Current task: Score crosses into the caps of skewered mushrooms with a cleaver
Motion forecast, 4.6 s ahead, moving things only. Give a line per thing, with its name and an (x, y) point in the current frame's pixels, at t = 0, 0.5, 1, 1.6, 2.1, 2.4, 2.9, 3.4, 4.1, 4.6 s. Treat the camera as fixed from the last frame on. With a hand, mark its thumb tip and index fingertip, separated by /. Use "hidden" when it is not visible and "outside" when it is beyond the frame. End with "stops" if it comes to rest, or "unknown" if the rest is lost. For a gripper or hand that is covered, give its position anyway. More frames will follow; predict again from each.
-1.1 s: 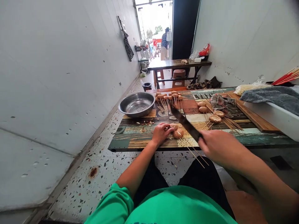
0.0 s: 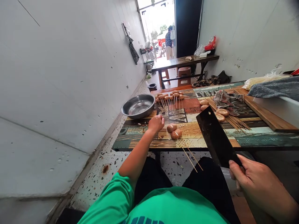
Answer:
cleaver with wooden handle: (216, 139) (216, 141) (199, 143) (184, 147) (183, 146) (181, 142) (183, 140) (173, 146) (167, 142) (165, 139)
skewer of two brown mushrooms: (175, 133) (176, 134) (163, 135) stops
left hand: (163, 118)/(162, 121) (168, 134)/(178, 125) (161, 138)/(164, 131) (165, 138)/(164, 131) (165, 138)/(165, 131) (165, 138)/(164, 131) (165, 137)/(164, 130) (164, 138)/(164, 134) (162, 137)/(164, 135) (164, 137)/(164, 134)
right hand: (228, 161)/(233, 174) (227, 161)/(234, 175) (206, 157)/(210, 173) (190, 156)/(195, 167) (189, 155)/(194, 164) (188, 152)/(192, 158) (190, 151)/(194, 159) (192, 165)/(187, 159) (185, 160)/(181, 156) (182, 158)/(179, 159)

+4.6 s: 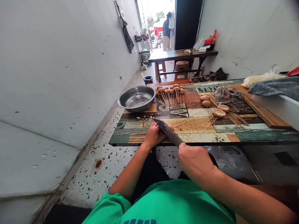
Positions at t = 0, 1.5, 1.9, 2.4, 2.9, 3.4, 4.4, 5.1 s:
cleaver with wooden handle: (170, 134) (192, 134) (192, 132) (195, 131) (193, 133) (194, 132) (194, 132) (188, 137)
skewer of two brown mushrooms: (167, 129) (168, 130) (169, 130) (172, 129) (172, 129) (170, 130) (170, 130) (161, 131)
left hand: (167, 132)/(166, 129) (170, 133)/(167, 128) (171, 133)/(167, 128) (173, 127)/(169, 128) (171, 125)/(168, 127) (166, 121)/(166, 122) (169, 125)/(168, 125) (161, 132)/(158, 125)
right hand: (189, 153)/(185, 154) (204, 139)/(209, 145) (203, 135)/(209, 140) (206, 139)/(208, 144) (202, 140)/(205, 145) (202, 140)/(205, 145) (202, 140)/(206, 145) (199, 147)/(203, 154)

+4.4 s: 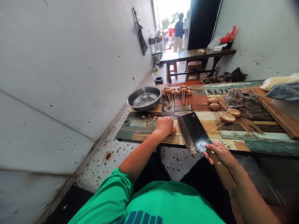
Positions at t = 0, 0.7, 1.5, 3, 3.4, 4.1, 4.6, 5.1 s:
cleaver with wooden handle: (196, 135) (187, 140) (179, 142) (171, 141) (169, 145) (162, 139) (183, 141) (185, 142)
skewer of two brown mushrooms: (172, 131) (162, 131) (158, 132) (164, 130) (166, 131) (167, 129) (163, 133) (163, 133)
left hand: (171, 125)/(170, 126) (162, 132)/(159, 125) (160, 134)/(160, 129) (163, 135)/(160, 131) (161, 135)/(160, 132) (160, 135)/(160, 133) (164, 135)/(162, 130) (163, 134)/(163, 130)
right hand: (203, 145)/(207, 150) (197, 151)/(202, 159) (185, 153)/(193, 164) (188, 160)/(184, 158) (192, 168)/(186, 164) (181, 160)/(176, 161) (192, 152)/(198, 161) (195, 152)/(202, 160)

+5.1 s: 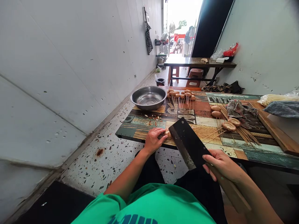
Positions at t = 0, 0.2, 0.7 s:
right hand: (201, 156)/(206, 164) (198, 151)/(202, 157) (198, 148)/(203, 154)

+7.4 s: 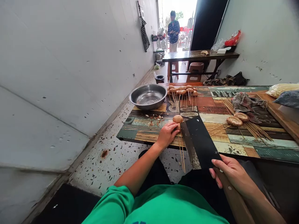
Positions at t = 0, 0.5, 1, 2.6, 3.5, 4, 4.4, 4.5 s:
cleaver with wooden handle: (201, 146) (199, 146) (200, 145) (190, 147) (188, 142) (207, 147) (207, 145) (206, 144)
right hand: (209, 158)/(214, 169) (208, 158)/(212, 169) (207, 157)/(212, 167) (212, 172)/(205, 164) (213, 168)/(207, 169) (218, 160)/(226, 169) (219, 155)/(225, 161) (219, 154)/(226, 160)

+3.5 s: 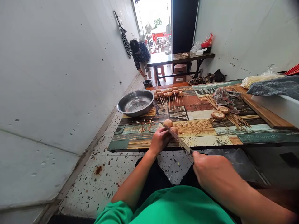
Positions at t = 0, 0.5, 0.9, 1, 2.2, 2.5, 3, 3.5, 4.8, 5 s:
cleaver with wooden handle: (179, 142) (196, 143) (195, 141) (195, 140) (203, 137) (200, 132) (187, 130) (187, 130) (175, 131) (173, 132)
left hand: (171, 135)/(172, 133) (172, 135)/(172, 130) (172, 135)/(172, 130) (172, 135)/(172, 130) (156, 124)/(156, 124) (156, 125)/(155, 125) (168, 126)/(168, 121) (168, 126)/(169, 122) (168, 127)/(170, 126) (167, 128)/(169, 126)
right hand: (203, 162)/(199, 164) (207, 153)/(215, 160) (207, 149)/(213, 154) (207, 148)/(213, 152) (214, 144)/(223, 152) (208, 143)/(214, 148) (195, 138)/(200, 142) (195, 137)/(201, 141) (194, 147)/(193, 151) (194, 150)/(191, 152)

